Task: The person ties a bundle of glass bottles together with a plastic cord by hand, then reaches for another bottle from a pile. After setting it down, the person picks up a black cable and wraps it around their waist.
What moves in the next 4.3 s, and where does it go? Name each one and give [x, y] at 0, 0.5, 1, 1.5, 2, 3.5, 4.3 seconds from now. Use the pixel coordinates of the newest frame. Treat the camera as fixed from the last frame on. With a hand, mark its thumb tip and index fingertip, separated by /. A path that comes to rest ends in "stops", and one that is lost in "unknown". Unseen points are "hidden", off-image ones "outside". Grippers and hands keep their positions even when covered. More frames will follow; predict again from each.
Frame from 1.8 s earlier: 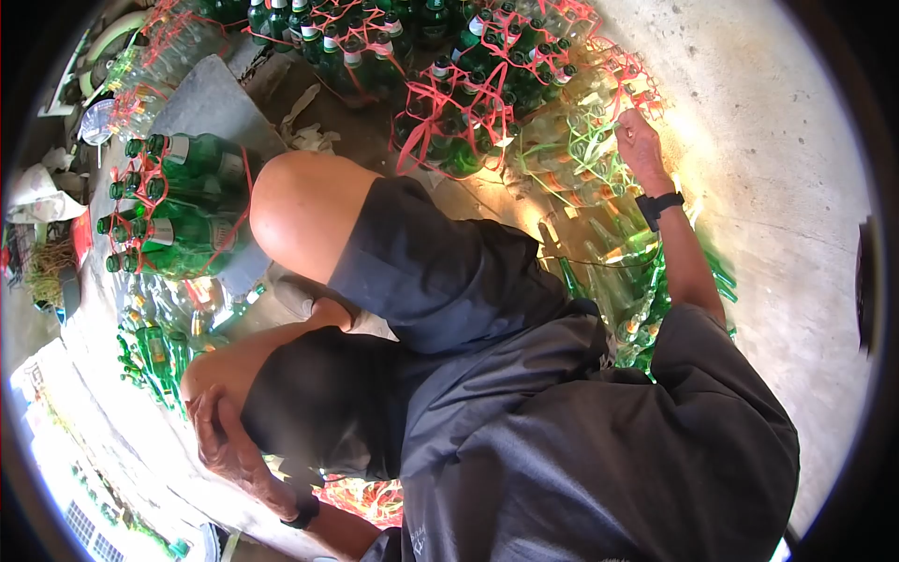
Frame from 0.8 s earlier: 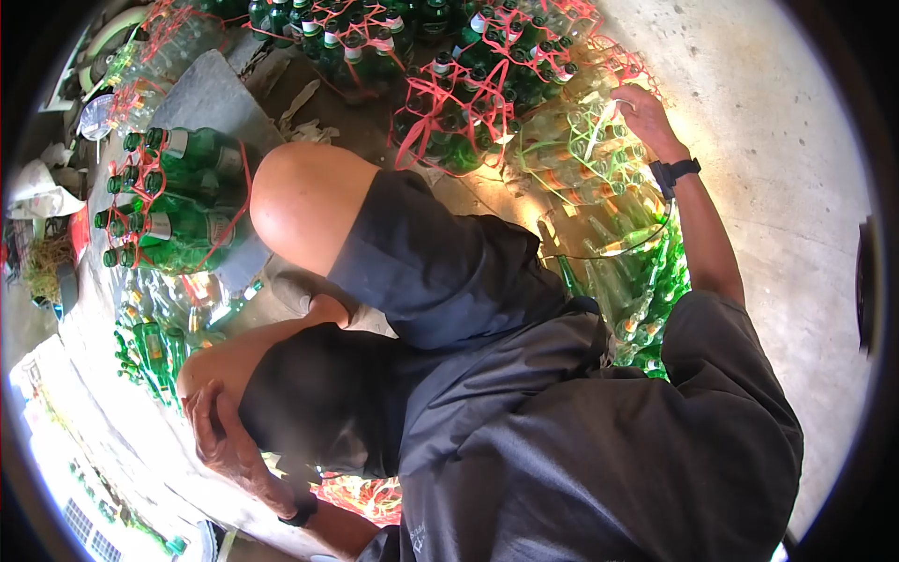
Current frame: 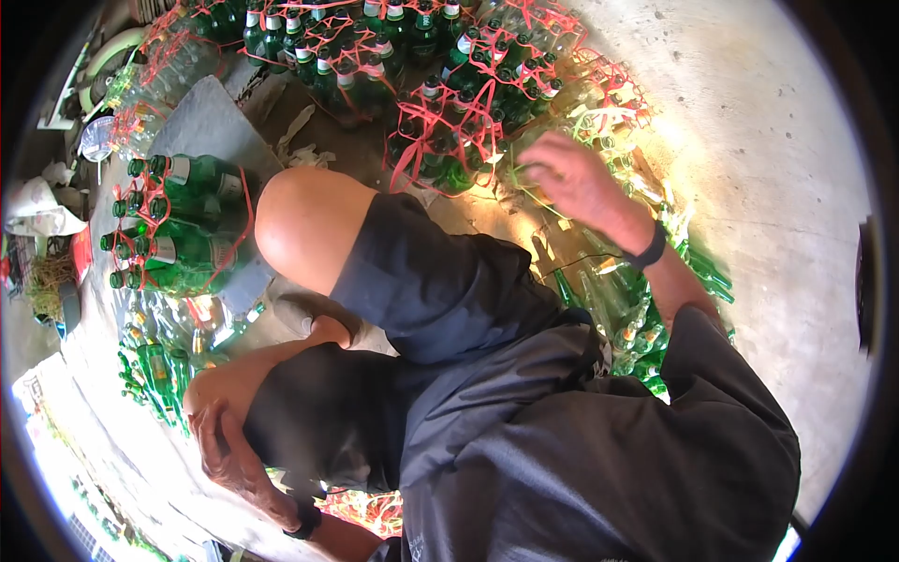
black cable: [579, 261] [579, 261] [579, 261] [579, 261] [579, 261] hidden [516, 427]
right hand: [533, 168]/[526, 162] [428, 247]/[410, 237] [555, 222]/[547, 207] [628, 301]/[634, 279] [616, 354]/[619, 341] [677, 369]/[674, 372] [600, 405]/[607, 393]

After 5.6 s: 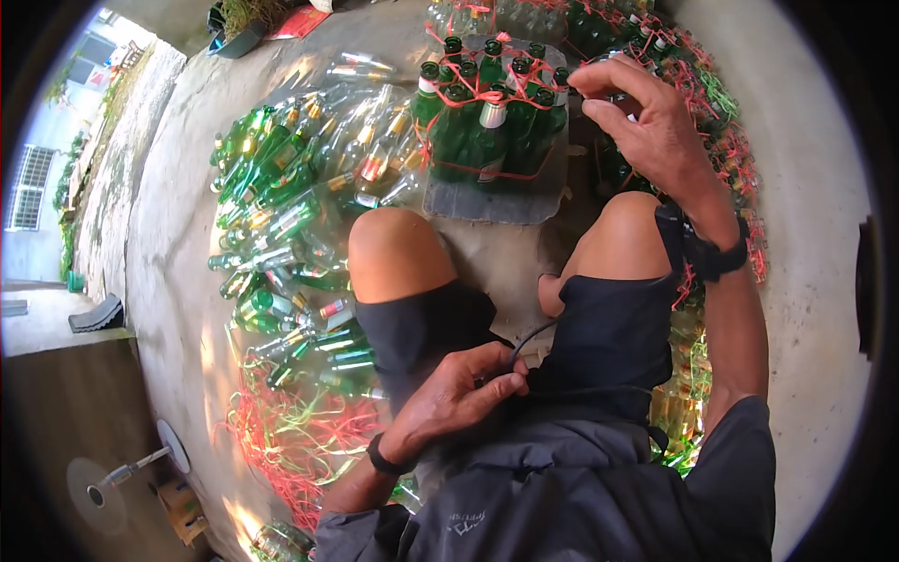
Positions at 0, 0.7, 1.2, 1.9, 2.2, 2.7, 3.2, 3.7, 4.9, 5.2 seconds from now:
bundle of green glass bottles tied with red cord: [492, 118] [486, 110] [487, 117] [487, 117] [488, 118] [488, 121] [488, 119] [488, 118] [532, 143] [568, 161]
black cable: [531, 336] [591, 245] [598, 245] [598, 246] [595, 250] [587, 256] [593, 253] [587, 252] [580, 278] [599, 290]
left hand: [520, 377]/[520, 373] [541, 334]/[548, 322] [546, 331]/[557, 311] [547, 332]/[553, 316] [546, 336]/[554, 318] [548, 341]/[560, 320] [549, 343]/[555, 323] [544, 342]/[551, 322] [543, 345]/[555, 328] [551, 355]/[562, 339]
right hand: [590, 103]/[579, 82] [532, 69]/[471, 53] [517, 75]/[456, 76] [510, 76]/[451, 73] [524, 80]/[458, 73] [511, 86]/[453, 77] [511, 83]/[457, 75] [514, 86]/[458, 75] [561, 115]/[508, 88] [601, 140]/[550, 112]

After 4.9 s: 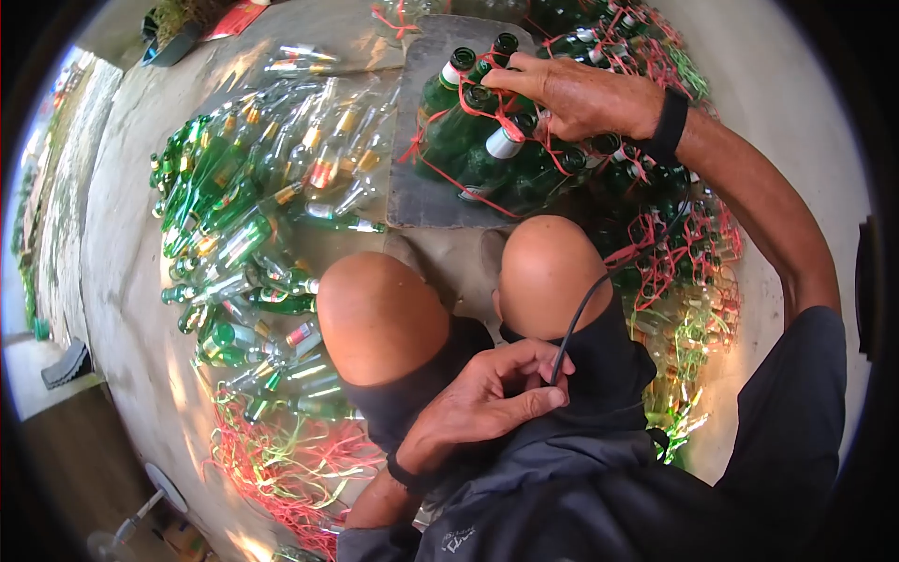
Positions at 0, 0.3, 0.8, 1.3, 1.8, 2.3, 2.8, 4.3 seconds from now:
bundle of green glass bottles tied with red cord: [508, 138] [564, 161] [650, 229] [721, 312] [739, 385] [704, 401] [677, 389] [638, 354]
black cable: [583, 302] [615, 314] [680, 352] [715, 461] [729, 482] [720, 490] [713, 478] [702, 456]
left hand: [561, 395]/[569, 372] [569, 405]/[577, 383] [577, 441]/[590, 417] [604, 490]/[621, 471] [612, 504]/[627, 488] [613, 502]/[627, 488] [615, 495]/[628, 480] [618, 484]/[631, 467]
right hand: [553, 111]/[490, 79] [601, 142]/[544, 111] [675, 206]/[626, 178] [736, 289]/[707, 258] [754, 393]/[738, 360] [710, 421]/[706, 386] [676, 413]/[675, 379] [634, 379]/[634, 346]

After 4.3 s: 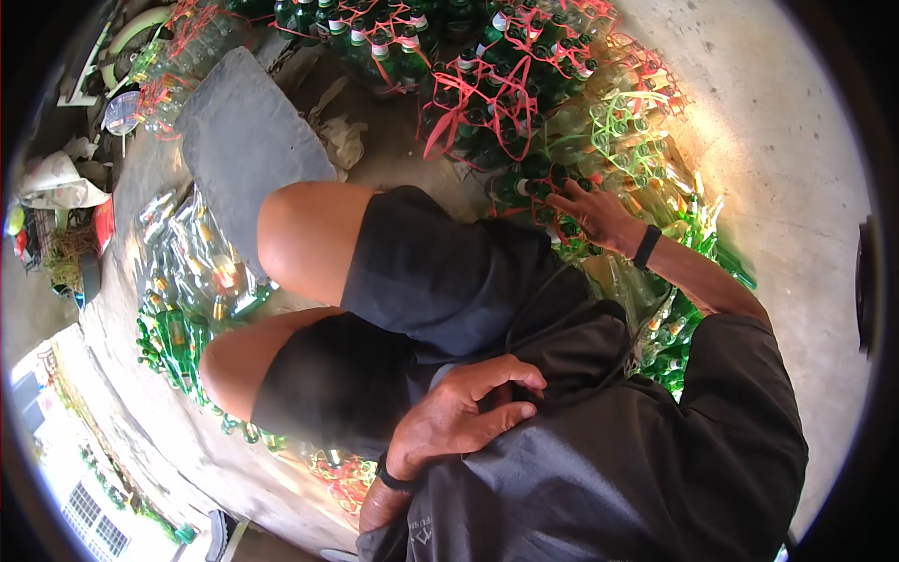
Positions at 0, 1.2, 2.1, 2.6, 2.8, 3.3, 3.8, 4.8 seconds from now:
black cable: [632, 344] [627, 340] [629, 337] [636, 338] [635, 334] [559, 353] [505, 355] [505, 355]
left hand: [531, 414]/[541, 386] [527, 412]/[538, 378] [527, 409]/[532, 378] [520, 400]/[527, 373] [514, 388]/[521, 370] [489, 404]/[496, 386] [261, 378]/[276, 365] [190, 358]/[197, 352]
right hand: [582, 226]/[549, 197] [585, 224]/[551, 195] [593, 205]/[591, 173] [595, 197]/[588, 165] [566, 187]/[557, 157] [377, 279]/[337, 263] [371, 248]/[333, 228] [362, 271]/[334, 255]

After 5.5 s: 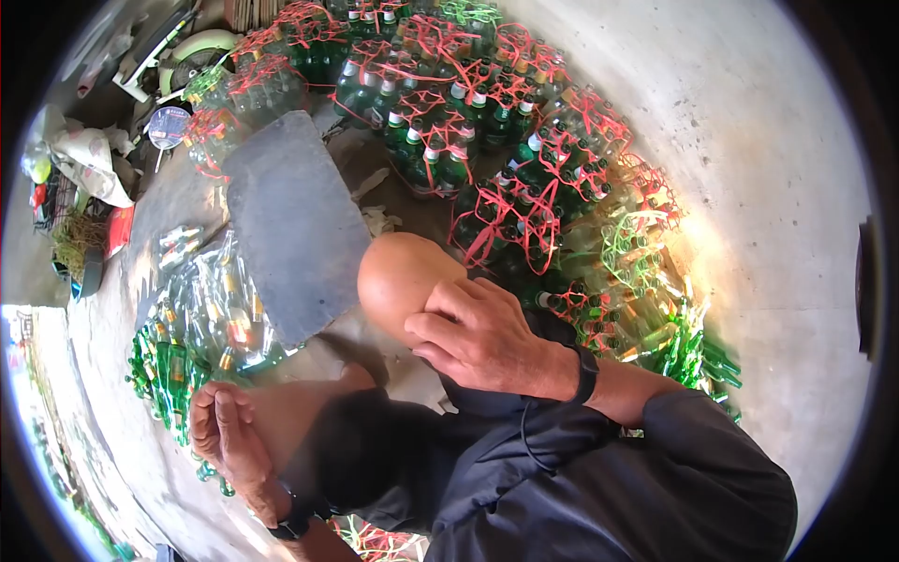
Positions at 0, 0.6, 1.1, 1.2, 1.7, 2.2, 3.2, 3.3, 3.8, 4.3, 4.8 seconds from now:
right hand: [425, 344]/[417, 331] [422, 340]/[420, 328] [424, 340]/[420, 323] [424, 338]/[422, 325] [426, 332]/[426, 323] [430, 337]/[430, 322] stops

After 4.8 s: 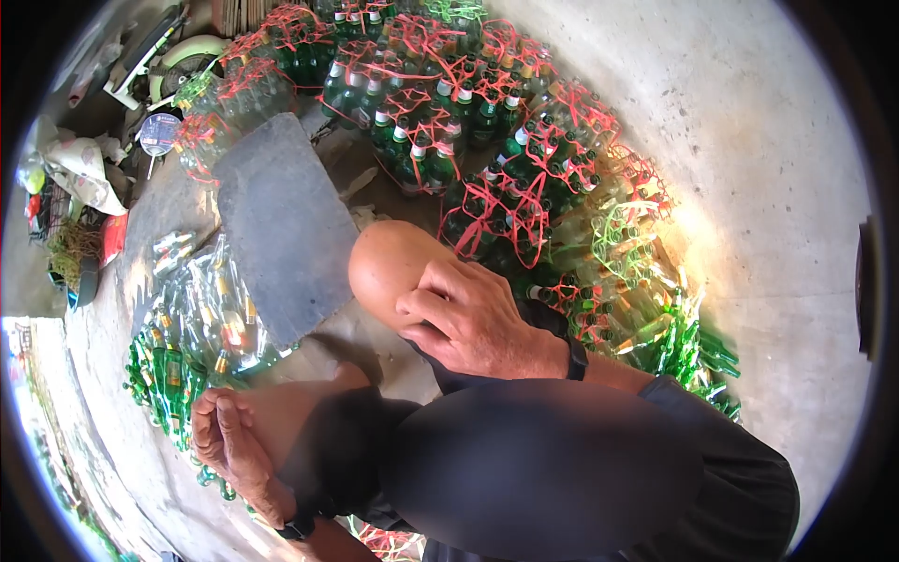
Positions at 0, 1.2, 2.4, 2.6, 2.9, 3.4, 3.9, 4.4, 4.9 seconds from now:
left hand: [220, 401]/[224, 393] [223, 397]/[229, 394] [217, 408]/[219, 402] [207, 412]/[210, 407] [210, 413]/[207, 406] [222, 422]/[219, 415] [219, 426]/[216, 419] stops
right hand: [415, 323]/[416, 314] [377, 309]/[367, 293] [370, 315]/[364, 289] [372, 311]/[366, 286] [379, 308]/[368, 280] [373, 313]/[368, 283] stops

